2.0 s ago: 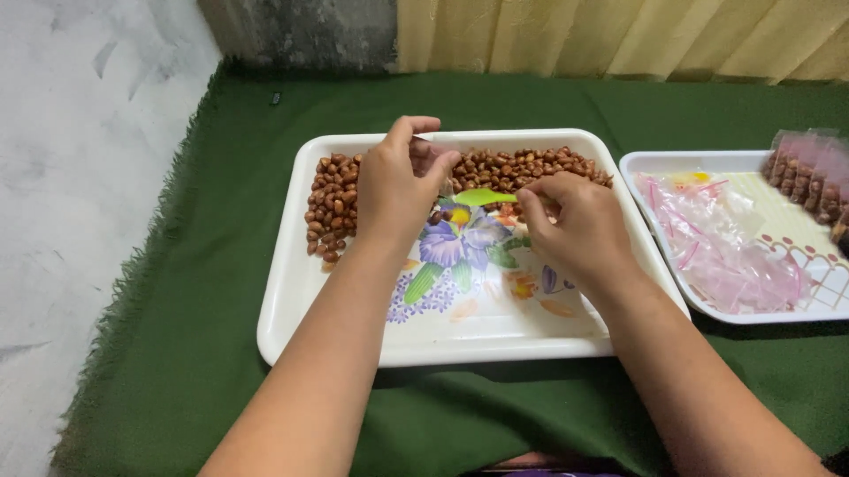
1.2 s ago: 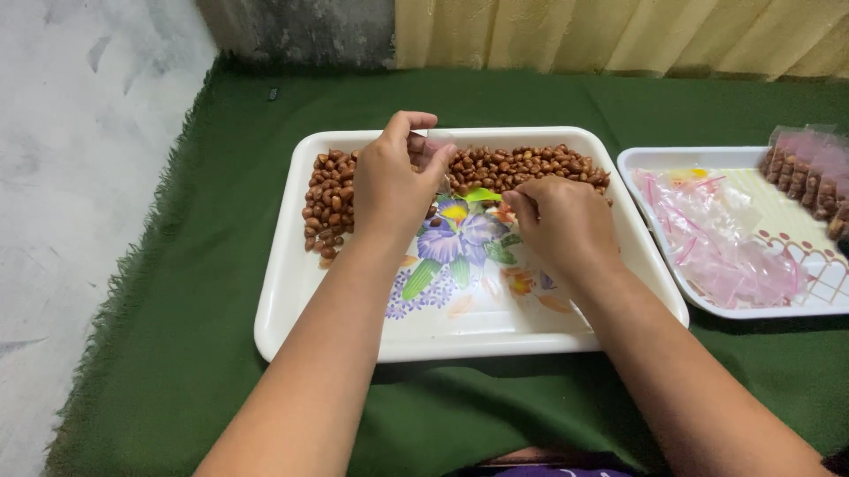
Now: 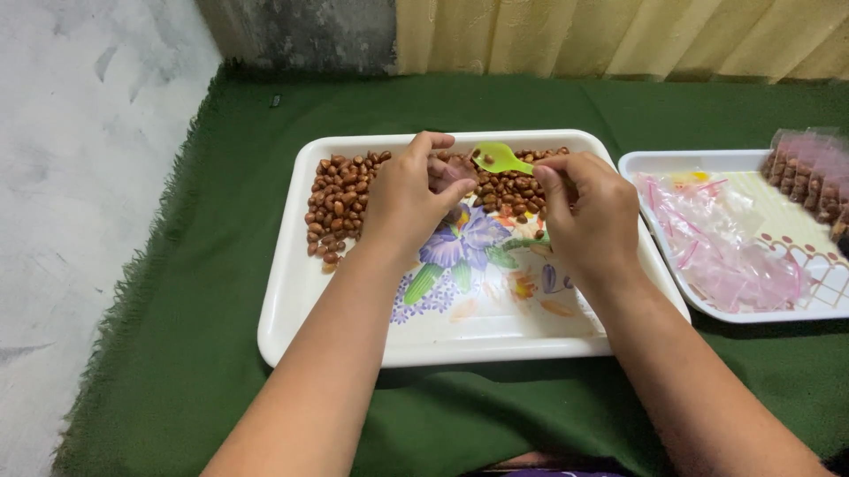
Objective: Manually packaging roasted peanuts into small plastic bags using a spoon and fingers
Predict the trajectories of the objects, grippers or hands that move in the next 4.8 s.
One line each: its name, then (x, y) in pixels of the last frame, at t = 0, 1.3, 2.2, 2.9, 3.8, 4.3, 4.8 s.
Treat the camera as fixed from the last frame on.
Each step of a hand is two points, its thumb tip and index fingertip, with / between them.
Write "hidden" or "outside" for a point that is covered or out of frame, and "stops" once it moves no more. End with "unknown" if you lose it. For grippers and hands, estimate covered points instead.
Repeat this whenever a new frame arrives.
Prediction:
small green plastic spoon: (512, 163) (492, 201) (493, 191) (471, 214) (514, 174) (488, 242) (511, 184)
small clear zip bag: (452, 174) (432, 159) (429, 156) (421, 151) (432, 164) (416, 156) (420, 158)
left hand: (472, 187)/(453, 144) (446, 157)/(424, 126) (443, 152)/(419, 120) (435, 146)/(414, 118) (452, 158)/(425, 119) (428, 147)/(406, 121) (431, 150)/(409, 123)
right hand: (542, 164)/(539, 168) (516, 199)/(513, 203) (519, 186)/(513, 197) (493, 209)/(494, 217) (537, 180)/(541, 188) (506, 225)/(525, 250) (535, 172)/(551, 203)

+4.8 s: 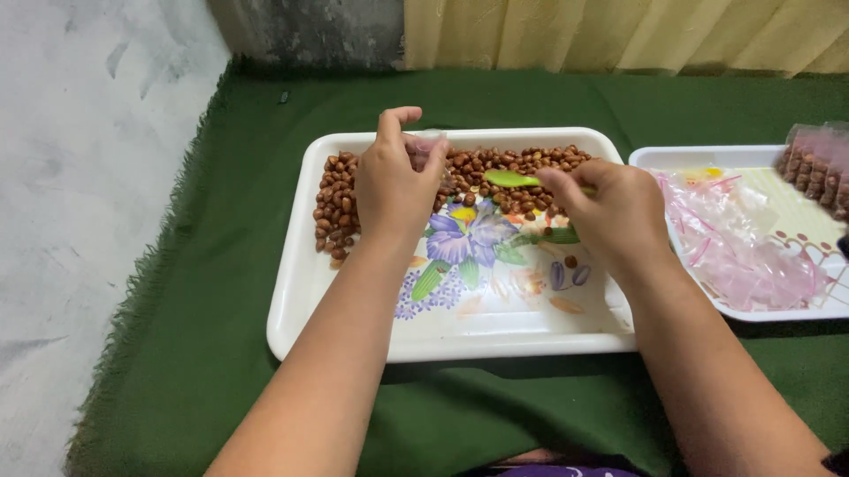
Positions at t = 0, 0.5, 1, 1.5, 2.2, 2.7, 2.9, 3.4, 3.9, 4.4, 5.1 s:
small green plastic spoon: (519, 180) (488, 211) (504, 185) (510, 149) (477, 214) (498, 188) (514, 175) (503, 162) (520, 154) (471, 206) (514, 169)
small clear zip bag: (427, 154) (432, 150) (433, 150) (460, 174) (428, 145) (435, 152) (455, 168) (459, 177) (447, 173) (426, 156) (451, 160)
left hand: (438, 145)/(416, 118) (445, 145)/(421, 114) (443, 146)/(423, 106) (484, 180)/(462, 124) (442, 134)/(414, 100) (453, 146)/(421, 102) (488, 171)/(445, 115) (486, 179)/(450, 123) (470, 159)/(438, 109) (448, 137)/(403, 97) (473, 143)/(449, 119)
right hand: (543, 168)/(559, 200) (519, 201)/(535, 219) (523, 184)/(526, 195) (530, 161)/(534, 159) (497, 219)/(498, 216) (519, 196)/(515, 195) (530, 184)/(531, 181) (535, 181)/(524, 168) (540, 171)/(537, 169) (502, 206)/(496, 210) (538, 178)/(534, 179)

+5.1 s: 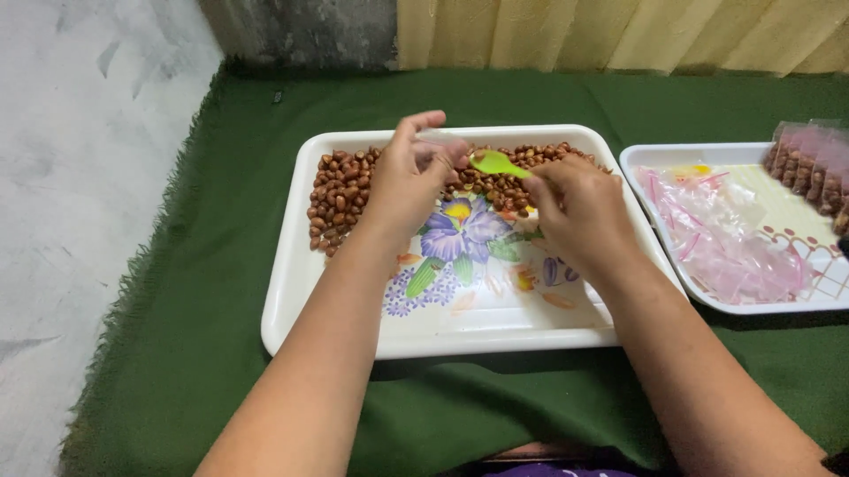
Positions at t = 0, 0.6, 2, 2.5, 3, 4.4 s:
small green plastic spoon: (507, 167) (517, 148) (501, 239) stops
small clear zip bag: (444, 159) (456, 178) (503, 195) (512, 184) (511, 184) (502, 188)
left hand: (466, 142)/(442, 118) (484, 161)/(477, 149) (517, 179)/(513, 167) (523, 199)/(519, 185) (518, 211)/(511, 190) (508, 175)/(509, 183)
right hand: (531, 176)/(527, 177) (545, 160)/(540, 155) (514, 182)/(518, 199) (531, 165)/(526, 192) (531, 166)/(528, 192) (515, 178)/(512, 188)

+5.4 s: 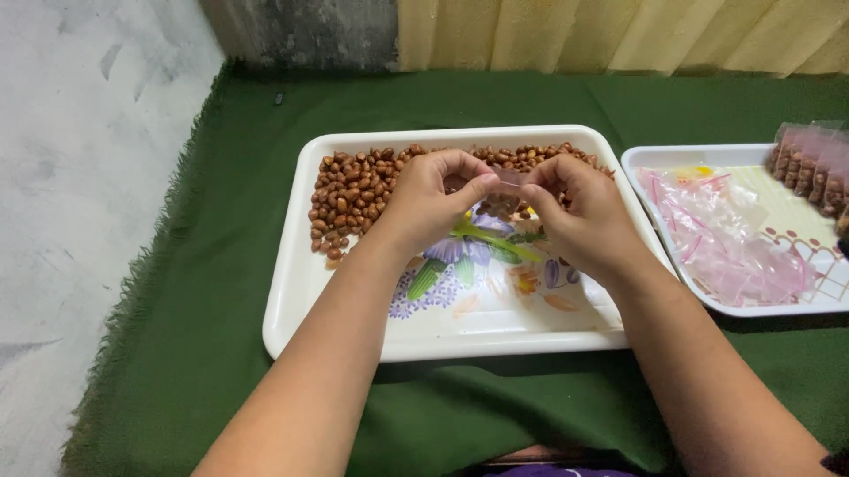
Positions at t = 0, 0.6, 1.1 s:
small clear zip bag: (505, 193) (515, 203) (512, 214)
left hand: (495, 180)/(493, 180) (510, 196)/(507, 192) (511, 198)/(503, 202)

